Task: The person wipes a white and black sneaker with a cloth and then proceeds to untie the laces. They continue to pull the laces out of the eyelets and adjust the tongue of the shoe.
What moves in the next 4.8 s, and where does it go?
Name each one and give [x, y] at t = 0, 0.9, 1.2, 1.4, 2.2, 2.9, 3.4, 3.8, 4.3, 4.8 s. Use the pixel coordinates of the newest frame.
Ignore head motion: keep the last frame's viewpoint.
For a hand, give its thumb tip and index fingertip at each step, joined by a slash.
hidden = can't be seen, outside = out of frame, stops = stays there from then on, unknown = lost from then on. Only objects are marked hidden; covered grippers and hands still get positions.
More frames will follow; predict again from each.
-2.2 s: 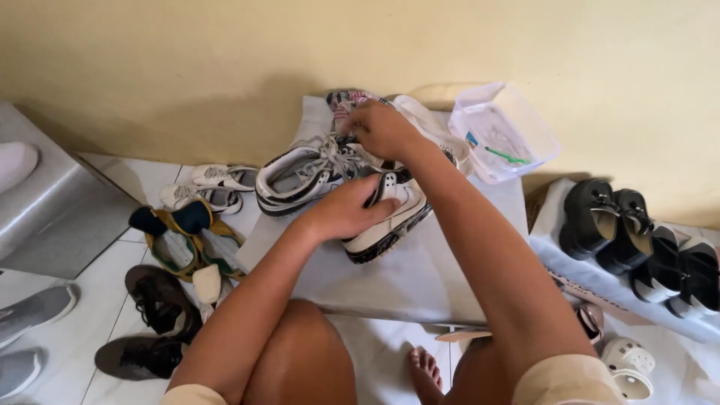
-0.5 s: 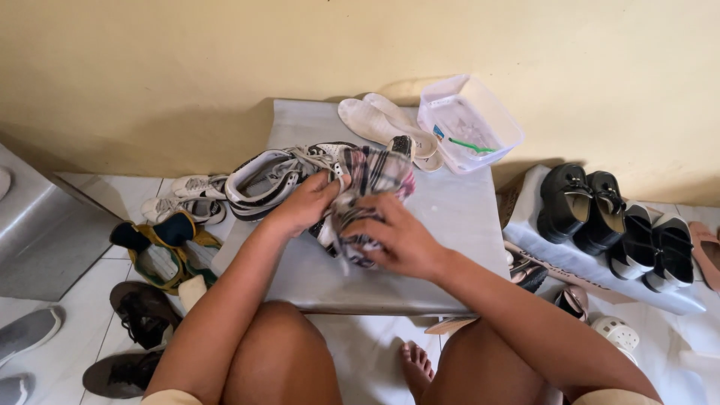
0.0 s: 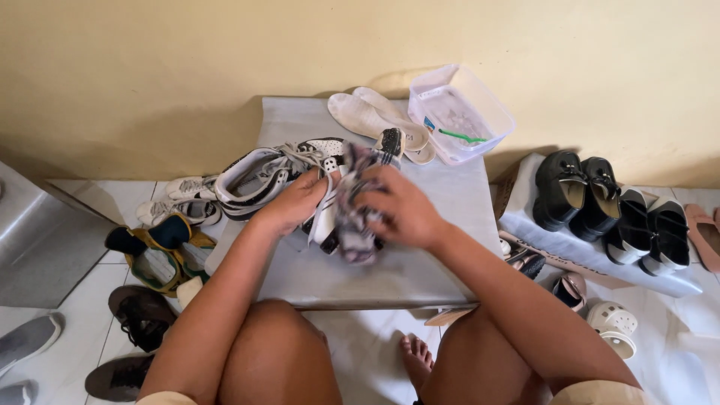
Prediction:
white and black sneaker: [335, 208] [332, 213] [360, 181] [358, 175] [340, 209] [358, 162] [333, 189] [344, 185] [342, 170] [360, 201]
plaid cloth: [360, 206] [367, 192] [344, 233] [339, 234] [396, 166] [329, 212] [371, 176] [394, 162] [352, 215] [433, 157]
left hand: [329, 179]/[337, 185] [331, 175]/[337, 189] [330, 176]/[336, 196] [323, 175]/[335, 192] [318, 175]/[324, 192] [304, 167]/[338, 173] [304, 173]/[334, 178] [304, 176]/[331, 180] [316, 171]/[339, 175] [348, 224]/[342, 210]
right hand: [363, 225]/[352, 203] [365, 231]/[349, 208] [316, 278]/[313, 269] [339, 244]/[330, 232] [413, 153]/[405, 135] [331, 241]/[320, 232] [381, 169]/[382, 155] [405, 156]/[408, 146] [359, 203]/[360, 192] [450, 144]/[460, 133]

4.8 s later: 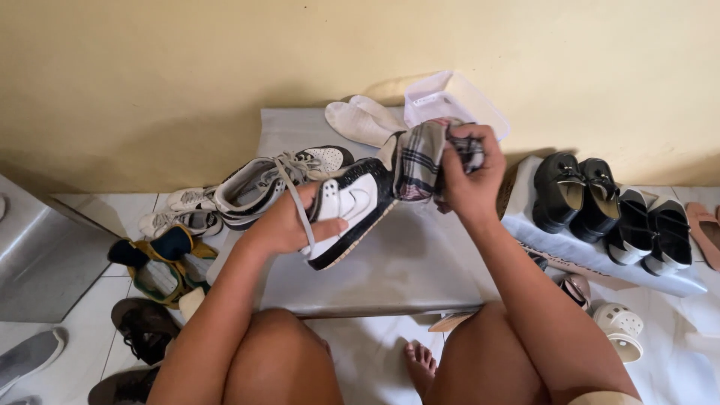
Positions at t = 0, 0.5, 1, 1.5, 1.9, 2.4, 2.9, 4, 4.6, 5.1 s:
white and black sneaker: [353, 206] [368, 199] [367, 212] [373, 211] [379, 220] [382, 230] [381, 228] [381, 193] [380, 205] [388, 176]
plaid cloth: [425, 161] [431, 202] [388, 196] [440, 217] [459, 230] [436, 224] [453, 240] [446, 261] [426, 245] [433, 244]
left hand: [341, 229]/[335, 215] [359, 230]/[355, 222] [363, 240]/[358, 231] [361, 241]/[344, 229] [355, 251]/[352, 234] [354, 249]/[351, 238] [366, 246]/[354, 236] [365, 226]/[363, 212] [347, 269]/[360, 245] [403, 255]/[403, 221]
right hand: [442, 147]/[451, 136] [424, 176]/[427, 160] [369, 193]/[368, 176] [432, 187]/[427, 180] [446, 199]/[438, 195] [373, 174]/[369, 167] [414, 205]/[412, 204] [429, 222]/[424, 213] [410, 205]/[415, 187] [418, 217]/[413, 179]

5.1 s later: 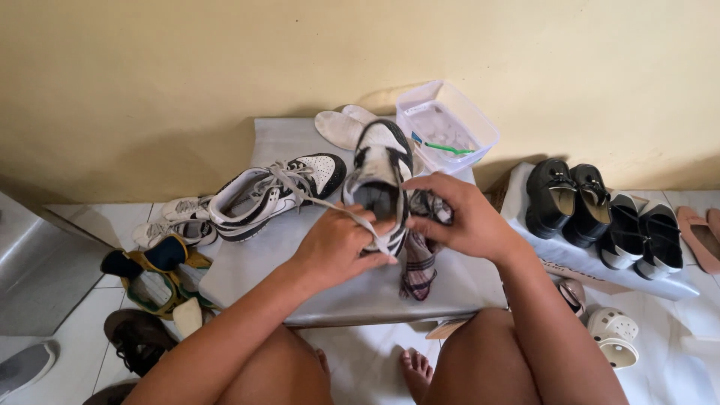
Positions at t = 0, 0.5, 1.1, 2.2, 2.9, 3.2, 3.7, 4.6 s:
white and black sneaker: [379, 183] [377, 146] [340, 117] [320, 138] stops
white and black sneaker: [273, 195] [273, 195] [273, 195] [273, 195] [297, 224] [344, 229] [355, 253] [334, 248]
plaid cloth: [422, 250] [428, 256] [438, 258] [426, 246] stops
gray shoelace: [326, 204] [326, 204] [326, 204] [326, 204] [326, 204] [326, 204] [339, 213] [257, 240]
green toothbrush: [448, 149] [448, 149] [448, 149] [448, 149] [449, 154] [431, 149] stops
left hand: [396, 261]/[395, 227] [409, 213]/[400, 183] [398, 150]/[382, 127] [190, 189]/[236, 229] [304, 252]/[290, 238] [363, 245]/[360, 232] [353, 212]/[356, 201] [313, 211]/[347, 217]
right hand: [409, 223]/[403, 185] [414, 234]/[406, 171] [421, 242]/[424, 210] [422, 162]/[438, 128] [448, 154]/[443, 147] [423, 169]/[430, 136] [376, 220]/[367, 214] [375, 196]/[376, 181]

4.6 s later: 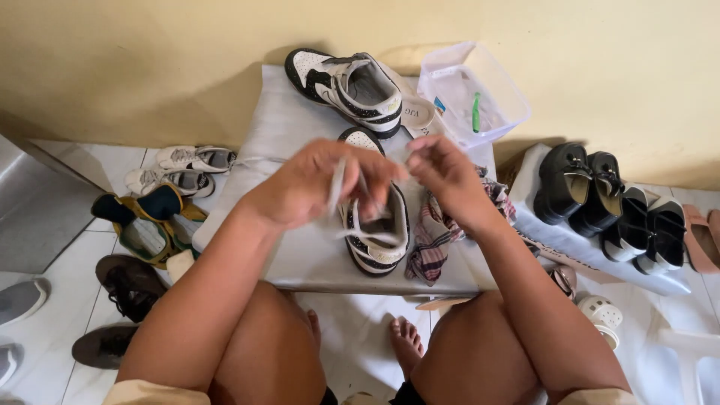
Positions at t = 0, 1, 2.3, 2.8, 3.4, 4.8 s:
white and black sneaker: [372, 214] [396, 211] [401, 213] [405, 210] [396, 216] [409, 212]
gray shoelace: [339, 191] [332, 181] [347, 62] [322, 146] [311, 133] [311, 133]
left hand: [355, 169]/[390, 181] [338, 207]/[342, 179] outside [304, 155]/[310, 139] [377, 186]/[383, 177] [381, 170]/[386, 166]
right hand: [408, 162]/[408, 147] [434, 193]/[417, 172] [432, 208]/[422, 199] [434, 199]/[405, 169] [415, 181]/[402, 162] [446, 166]/[434, 166]

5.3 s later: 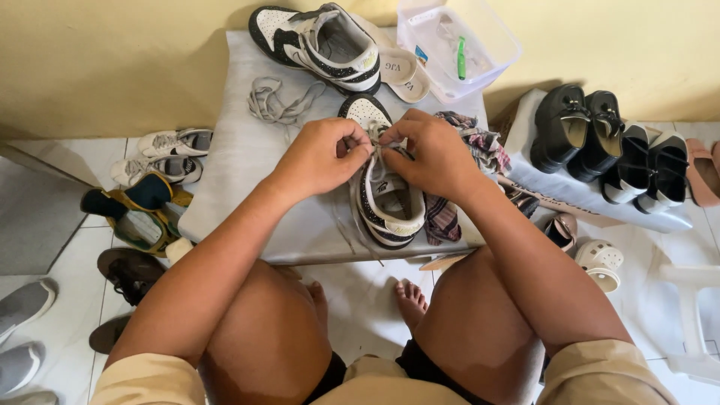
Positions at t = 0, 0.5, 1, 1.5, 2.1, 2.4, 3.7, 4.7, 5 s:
left hand: [365, 154]/[364, 153] [280, 93]/[283, 83] [346, 124]/[349, 127] [352, 140]/[358, 130] [351, 156]/[355, 149] [356, 152]/[357, 151] [365, 148]/[364, 155] [334, 116]/[345, 133] [374, 143]/[369, 130]
right hand: [389, 156]/[389, 146] [394, 152]/[399, 152] [413, 131]/[413, 150] [496, 282]/[466, 288] [402, 144]/[398, 148] [394, 145]/[395, 149] [399, 142]/[399, 149] [424, 110]/[415, 131] [402, 143]/[394, 134]

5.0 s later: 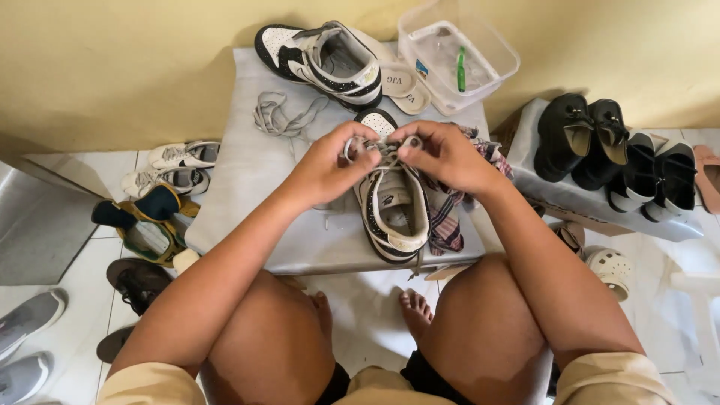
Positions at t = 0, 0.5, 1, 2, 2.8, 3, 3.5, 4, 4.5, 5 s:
white and black sneaker: [390, 189] [390, 187] [390, 184] [392, 184] [394, 174] [394, 174] [393, 175] [376, 182] [367, 191] [358, 198]
left hand: [377, 155]/[373, 143] [350, 140]/[360, 151] [333, 121]/[343, 133] [367, 159]/[364, 161] [253, 90]/[261, 96] [340, 139]/[340, 126] [360, 148]/[358, 158] [348, 134]/[356, 155] [370, 164]/[364, 153] [356, 172]/[357, 153]
right hand: [405, 155]/[397, 146] [430, 122]/[420, 138] [452, 105]/[443, 120] [415, 134]/[407, 145] [493, 92]/[484, 107] [428, 139]/[429, 124] [410, 149]/[414, 147] [437, 115]/[428, 129] [430, 122]/[427, 125] [375, 170]/[379, 167]

